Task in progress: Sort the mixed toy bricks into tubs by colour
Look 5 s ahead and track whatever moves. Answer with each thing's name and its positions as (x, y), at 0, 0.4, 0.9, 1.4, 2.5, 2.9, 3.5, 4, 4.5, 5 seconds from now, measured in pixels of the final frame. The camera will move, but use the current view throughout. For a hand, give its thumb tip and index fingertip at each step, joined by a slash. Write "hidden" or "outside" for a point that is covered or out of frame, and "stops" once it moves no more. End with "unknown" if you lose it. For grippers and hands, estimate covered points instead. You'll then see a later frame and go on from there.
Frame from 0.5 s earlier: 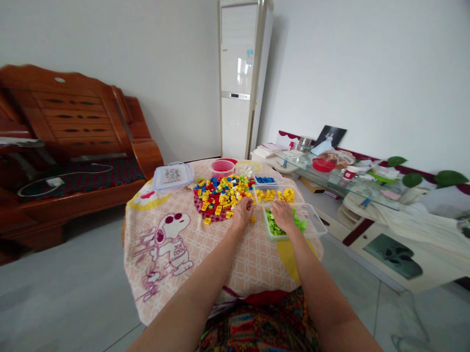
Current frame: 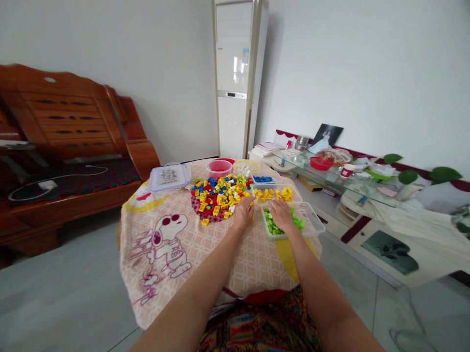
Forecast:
small yellow brick: (251, 219) (251, 219) (250, 215) (254, 203) hidden hidden hidden hidden hidden hidden
small yellow brick: hidden hidden hidden hidden (244, 219) (244, 219) (255, 205) hidden hidden hidden
left hand: (250, 207)/(256, 199) (245, 208)/(247, 207) (250, 218)/(254, 215) (252, 207)/(254, 200) (240, 214)/(243, 213) (241, 214)/(243, 213) (255, 208)/(258, 201) (254, 211)/(257, 203) (247, 220)/(248, 218) (247, 213)/(249, 214)

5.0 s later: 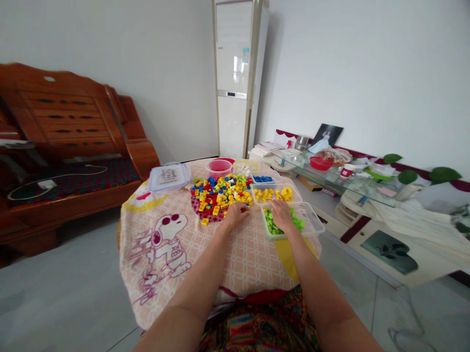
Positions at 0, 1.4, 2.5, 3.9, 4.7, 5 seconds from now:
left hand: (247, 213)/(249, 214) (252, 212)/(257, 207) (215, 201)/(218, 195) (219, 207)/(221, 203) (250, 205)/(253, 195) (219, 201)/(221, 199)
right hand: (273, 209)/(267, 203) (266, 210)/(263, 212) (266, 207)/(267, 202) stops

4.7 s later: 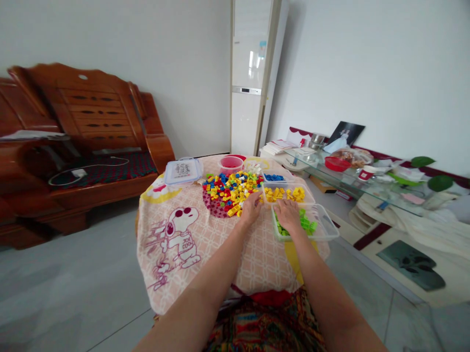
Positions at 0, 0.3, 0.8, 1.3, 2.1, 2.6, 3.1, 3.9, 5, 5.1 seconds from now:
small yellow brick: hidden hidden hidden hidden hidden (244, 213) (244, 213) (244, 213) (245, 204) (247, 202)
left hand: (259, 203)/(264, 192) (229, 197)/(232, 195) (235, 215)/(235, 209) (232, 203)/(234, 202) (258, 200)/(259, 190) (241, 208)/(241, 206) (243, 197)/(245, 198) (242, 198)/(243, 191) (249, 207)/(251, 202) (251, 206)/(253, 201)

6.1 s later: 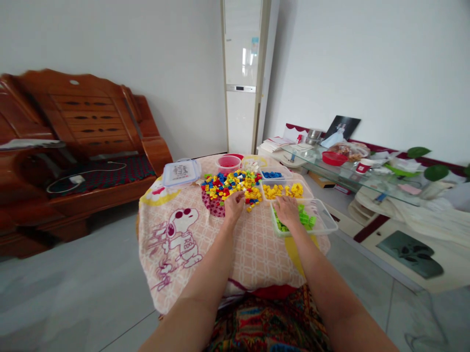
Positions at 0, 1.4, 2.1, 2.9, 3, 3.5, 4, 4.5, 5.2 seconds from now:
left hand: (243, 199)/(245, 193) (262, 202)/(261, 189) (235, 200)/(238, 192) (243, 199)/(247, 191) (253, 200)/(256, 192) (251, 201)/(253, 189) (242, 197)/(241, 193) (253, 201)/(254, 191) (235, 201)/(236, 191)

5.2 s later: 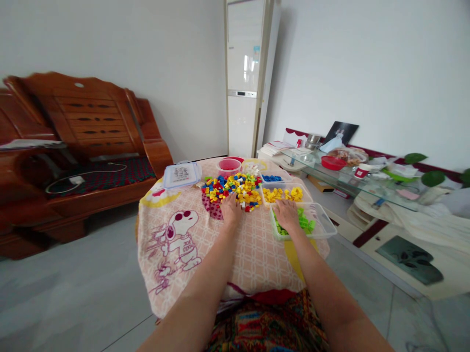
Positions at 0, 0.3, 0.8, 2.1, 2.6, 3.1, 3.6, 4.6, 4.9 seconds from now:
left hand: (235, 204)/(236, 194) (234, 206)/(237, 199) (239, 206)/(239, 202) (239, 202)/(243, 195) (233, 205)/(236, 201) (235, 204)/(237, 202) (236, 201)/(238, 201) (262, 207)/(267, 196) (240, 202)/(244, 195)

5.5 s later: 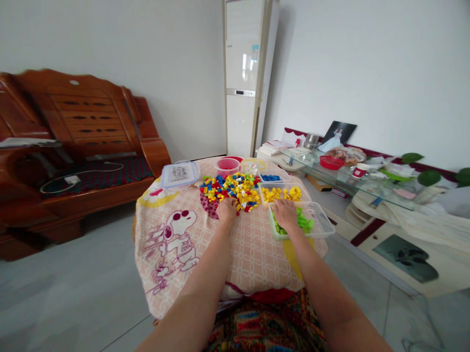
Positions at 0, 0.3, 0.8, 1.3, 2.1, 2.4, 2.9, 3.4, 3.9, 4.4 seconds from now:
small yellow brick: hidden hidden (265, 202) (265, 221) (263, 203) hidden hidden hidden hidden hidden
left hand: (234, 204)/(236, 201) (235, 200)/(236, 195) (262, 205)/(266, 200) (260, 210)/(263, 209) (263, 204)/(264, 201) (262, 205)/(264, 197) (240, 207)/(242, 205) (244, 203)/(243, 196) (261, 204)/(262, 199) (264, 201)/(264, 191)

